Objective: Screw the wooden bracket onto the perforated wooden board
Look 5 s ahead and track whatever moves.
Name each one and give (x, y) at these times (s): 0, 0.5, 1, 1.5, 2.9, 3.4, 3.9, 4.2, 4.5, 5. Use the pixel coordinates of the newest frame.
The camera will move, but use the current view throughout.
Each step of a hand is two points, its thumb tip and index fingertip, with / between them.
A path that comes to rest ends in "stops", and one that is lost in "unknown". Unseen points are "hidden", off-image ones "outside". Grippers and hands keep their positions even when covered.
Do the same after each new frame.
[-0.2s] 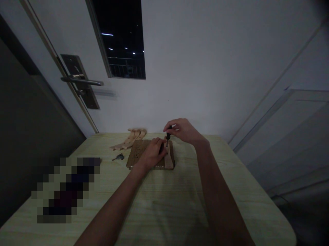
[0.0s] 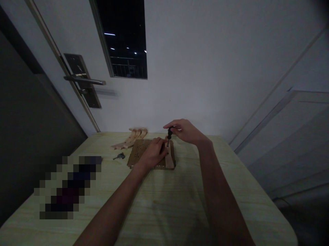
right hand: (173, 130)/(164, 129) (165, 132)/(171, 131) (168, 132)/(167, 132) (173, 132)/(163, 129) (168, 132)/(166, 131) (168, 132)/(166, 131) (168, 131)/(165, 129) (168, 129)/(164, 127) (166, 130)/(171, 129) (167, 130)/(166, 129)

